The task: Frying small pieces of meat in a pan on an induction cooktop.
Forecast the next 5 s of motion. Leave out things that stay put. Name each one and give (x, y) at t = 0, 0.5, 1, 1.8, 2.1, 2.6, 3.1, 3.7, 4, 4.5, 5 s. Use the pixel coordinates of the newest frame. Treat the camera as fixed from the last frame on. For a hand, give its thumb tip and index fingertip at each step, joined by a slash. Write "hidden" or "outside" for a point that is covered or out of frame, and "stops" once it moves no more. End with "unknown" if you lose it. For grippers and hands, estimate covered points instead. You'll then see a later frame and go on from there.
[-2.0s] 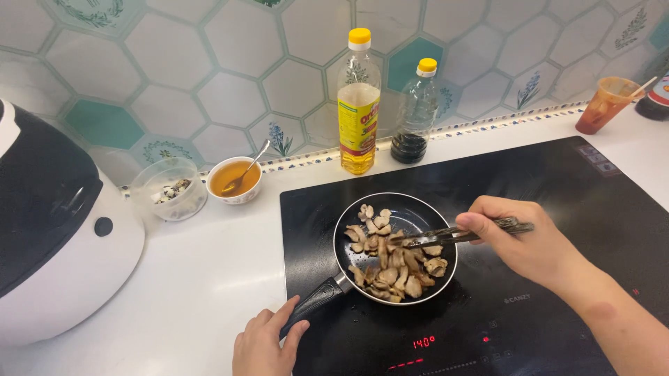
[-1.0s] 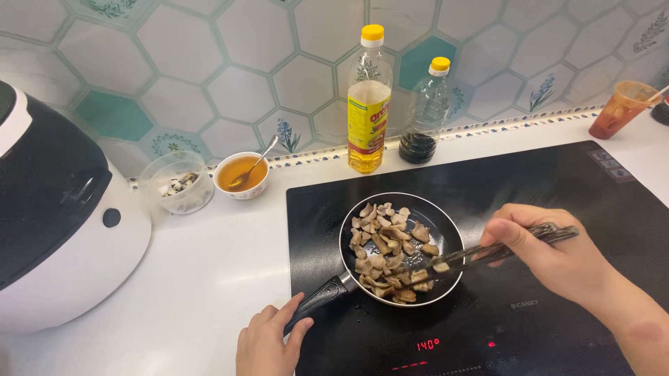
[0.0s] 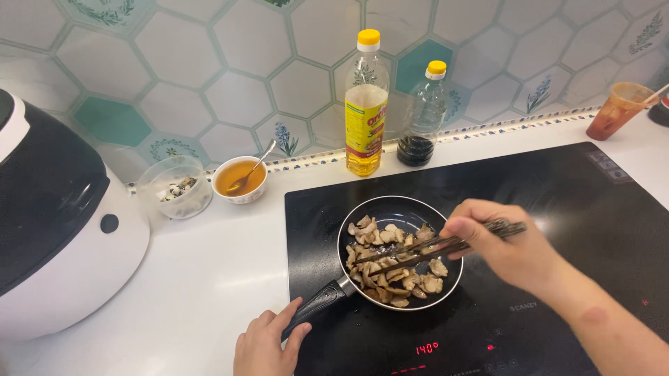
pair of dark chopsticks: (443, 245) (455, 214) (431, 254) (455, 272) (488, 216) (445, 255) (450, 219) (464, 227) (483, 238) (441, 262) (457, 212)
small pieces of meat: (394, 262) (400, 259) (396, 263) (391, 258) (398, 252) (400, 264) (405, 257) (403, 255) (404, 256) (388, 248) (395, 243)
right hand: (456, 222)/(450, 237) (465, 206)/(464, 209) (434, 252)/(436, 256) (463, 257)/(464, 269) (497, 204)/(489, 212) (456, 229)/(451, 244) (460, 208)/(459, 212) (473, 216)/(469, 225) (479, 212)/(488, 229) (449, 258)/(449, 265) (470, 196)/(464, 203)

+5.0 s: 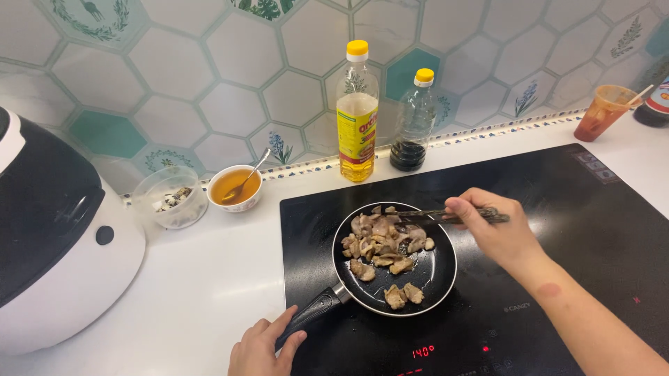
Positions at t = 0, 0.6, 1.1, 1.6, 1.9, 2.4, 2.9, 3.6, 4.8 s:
pair of dark chopsticks: (444, 216) (444, 228) (435, 235) (453, 223) (458, 231) (440, 251) (429, 229) (458, 233) (429, 233)
small pieces of meat: (385, 249) (390, 259) (385, 271) (394, 259) (394, 262) (393, 258) (390, 266) (395, 265) (389, 269)
right hand: (456, 200)/(451, 207) (444, 212)/(439, 223) (440, 217)/(437, 229) (457, 210)/(454, 220) (457, 212)/(463, 221) (442, 240)/(443, 248) (435, 213)/(436, 222) (459, 211)/(463, 221) (439, 208)/(433, 223)

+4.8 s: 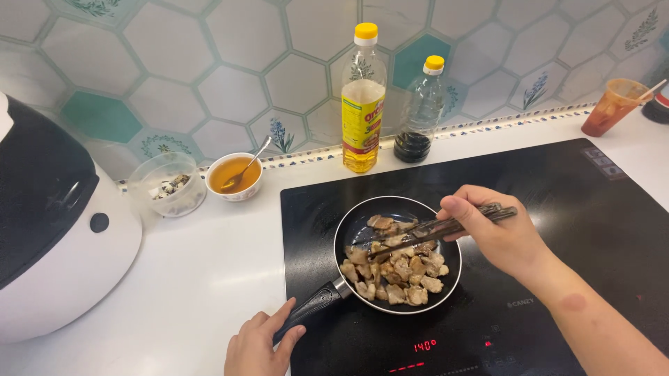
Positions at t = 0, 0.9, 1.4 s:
pair of dark chopsticks: (438, 228) (449, 237) (474, 221)
small pieces of meat: (395, 263) (397, 269) (407, 254)
right hand: (449, 202)/(442, 217) (453, 221)/(452, 232) (475, 206)/(473, 217)

